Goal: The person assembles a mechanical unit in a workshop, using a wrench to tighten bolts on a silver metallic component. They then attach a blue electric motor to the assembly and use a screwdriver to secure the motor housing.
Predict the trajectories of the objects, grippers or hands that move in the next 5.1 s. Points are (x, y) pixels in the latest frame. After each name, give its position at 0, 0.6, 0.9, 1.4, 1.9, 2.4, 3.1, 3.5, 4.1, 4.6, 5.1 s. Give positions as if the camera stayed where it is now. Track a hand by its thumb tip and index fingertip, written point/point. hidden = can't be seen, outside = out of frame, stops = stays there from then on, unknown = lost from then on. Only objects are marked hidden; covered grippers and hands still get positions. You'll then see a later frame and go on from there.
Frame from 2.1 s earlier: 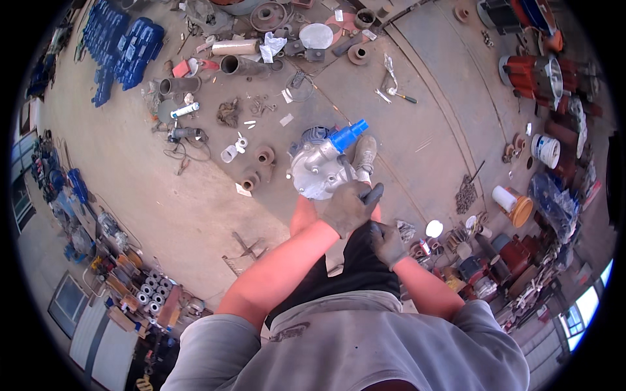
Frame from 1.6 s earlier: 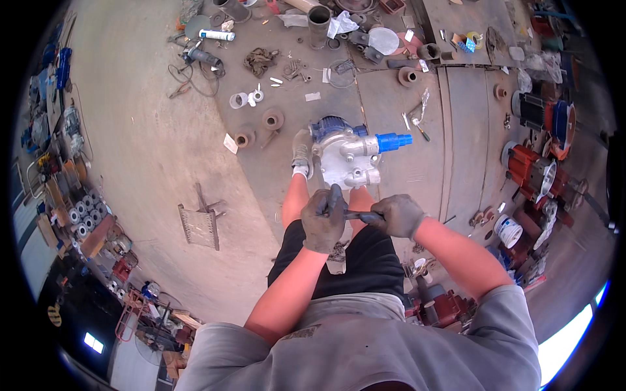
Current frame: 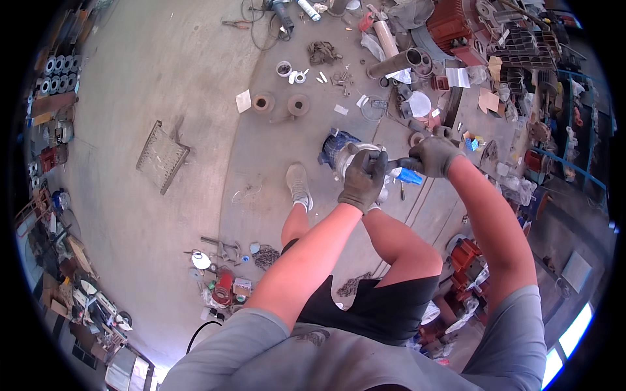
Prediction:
ratchet wrench with socket extension: (393, 164) (399, 180) (370, 196) (390, 167) (388, 178) (393, 182) (384, 202) (383, 222) (379, 206) (344, 232) (379, 197)
left hand: (386, 156)/(379, 159) (398, 145)/(391, 154) (404, 167)/(386, 172) (374, 159)/(373, 154) (378, 150)/(375, 145) (393, 151)/(385, 161) (401, 170)/(386, 175) (372, 197)/(367, 203) (359, 197)/(361, 199) (374, 216)/(360, 209) (358, 202)/(360, 195)
right hand: (404, 166)/(417, 164) (398, 186)/(398, 206) (373, 195)/(352, 223) (402, 168)/(412, 166) (396, 182)/(404, 193) (395, 187)/(399, 204) (375, 217)/(375, 220) (392, 235)/(403, 230) (396, 210)/(404, 204) (324, 241)/(324, 254) (406, 183)/(410, 183)

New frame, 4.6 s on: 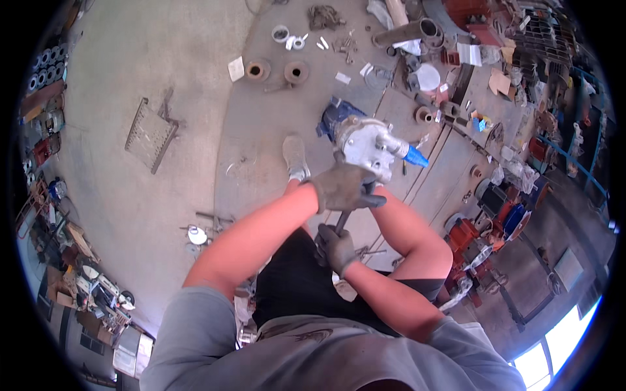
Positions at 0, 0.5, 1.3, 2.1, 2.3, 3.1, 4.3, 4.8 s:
ratchet wrench with socket extension: (343, 218) (384, 181) (356, 226) (381, 206) (372, 211) (363, 215) (431, 182) (424, 182)
left hand: (378, 204)/(362, 194) (360, 188)/(363, 180) (385, 200)/(367, 201) (363, 176)/(372, 179) (356, 181)/(365, 192) (358, 180)/(360, 188) (447, 151)/(438, 158) (450, 162)/(436, 162)
right hand: (322, 226)/(321, 241) (414, 167)/(418, 166) (339, 230)/(338, 236) (381, 218)/(386, 221) (372, 222)/(378, 229) (356, 231)/(362, 234) (432, 187)/(415, 207) (421, 189)/(404, 212)

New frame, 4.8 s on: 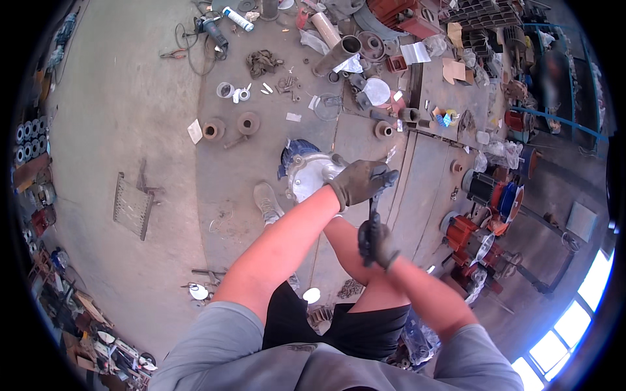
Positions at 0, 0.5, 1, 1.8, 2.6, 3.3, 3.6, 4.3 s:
ratchet wrench with socket extension: (374, 205) (386, 199) (385, 204) (386, 201) (372, 210) (395, 231) (380, 267) (356, 254)
left hand: (392, 180)/(381, 182) (380, 182)/(375, 169) (386, 166)/(377, 177) (377, 183)/(375, 172) (379, 180)/(375, 183) (396, 214)/(395, 210) (371, 258)/(372, 256) (345, 255)/(343, 246)
right hand: (374, 213)/(364, 238) (390, 204)/(395, 212) (385, 204)/(385, 226) (387, 205)/(393, 218) (376, 213)/(367, 241) (392, 236)/(392, 248) (390, 274)/(393, 270) (372, 255)/(382, 248)

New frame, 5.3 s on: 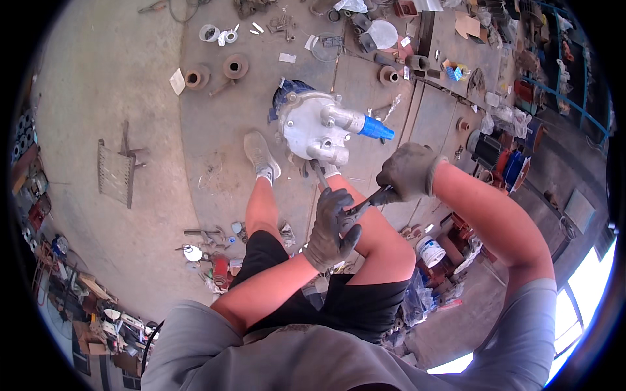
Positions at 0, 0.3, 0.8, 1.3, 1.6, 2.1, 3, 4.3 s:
ratchet wrench with socket extension: (362, 206) (362, 210) (377, 205) (371, 213) (358, 204) (359, 217) (379, 208) (421, 183)
left hand: (355, 223)/(347, 198) (344, 205)/(350, 204) (351, 204)/(352, 209) (352, 221)/(356, 206) (354, 227)/(340, 203) (353, 211)/(354, 212) (351, 218)/(357, 216) (394, 182)/(397, 179)
right hand: (380, 202)/(395, 185) (386, 217)/(383, 207) (371, 224)/(381, 222) (371, 226)/(381, 221) (371, 207)/(391, 187) (385, 228)/(391, 217) (369, 233)/(379, 225) (409, 200)/(419, 194)

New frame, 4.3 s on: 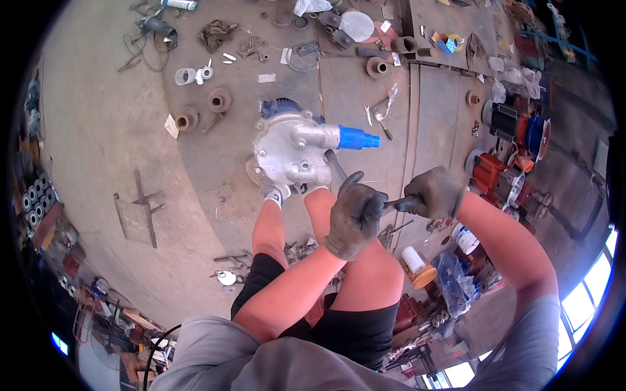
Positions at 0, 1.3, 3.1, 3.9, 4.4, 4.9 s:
ratchet wrench with socket extension: (390, 205) (367, 199) (427, 111) stops
silver pump with blue electric motor: (291, 147) (291, 147) (290, 141) (216, 186) (226, 178) (225, 173)
left hand: (376, 198)/(379, 195) (386, 210)/(386, 215) (326, 156)/(326, 154) (223, 206)/(235, 204) (208, 213)/(217, 205) (203, 210)/(212, 207)
right hand: (403, 212)/(416, 202) (397, 229)/(407, 223) (341, 154)/(341, 132) (217, 207)/(218, 185) (196, 210)/(197, 205) (189, 165)/(196, 167)

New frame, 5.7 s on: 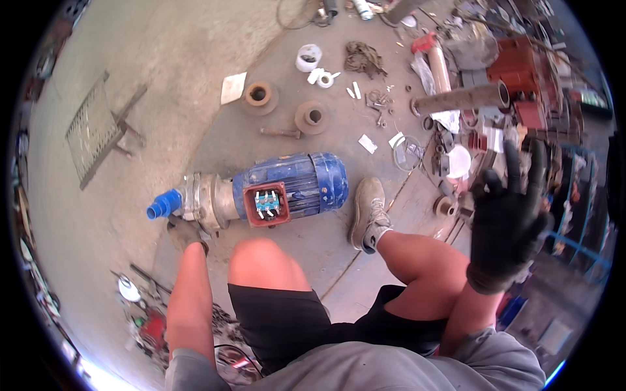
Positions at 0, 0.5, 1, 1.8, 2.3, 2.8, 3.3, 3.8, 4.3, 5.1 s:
silver pump with blue electric motor: (256, 195) (239, 161) (269, 187) (301, 200) (298, 190) (312, 184) (313, 181) (310, 183) stops
black and yellow screwdriver: (408, 267) (408, 267) (403, 268) (414, 238) (362, 201) (357, 176) (353, 192) (339, 157) (361, 192) (356, 199)
left hand: (170, 211)/(178, 219) (171, 191)/(167, 196) (160, 372)/(151, 363) (341, 187)/(339, 166) (335, 168)/(324, 151) (335, 170)/(328, 154) stops
right hand: (545, 227)/(530, 149) (446, 267)/(452, 264) (394, 271)/(407, 270) (419, 234)/(414, 231) (368, 212)/(369, 197) (371, 169)/(366, 170) (356, 193)/(356, 184) (343, 156)/(343, 164) (360, 185)/(357, 187) (353, 190)/(349, 188)

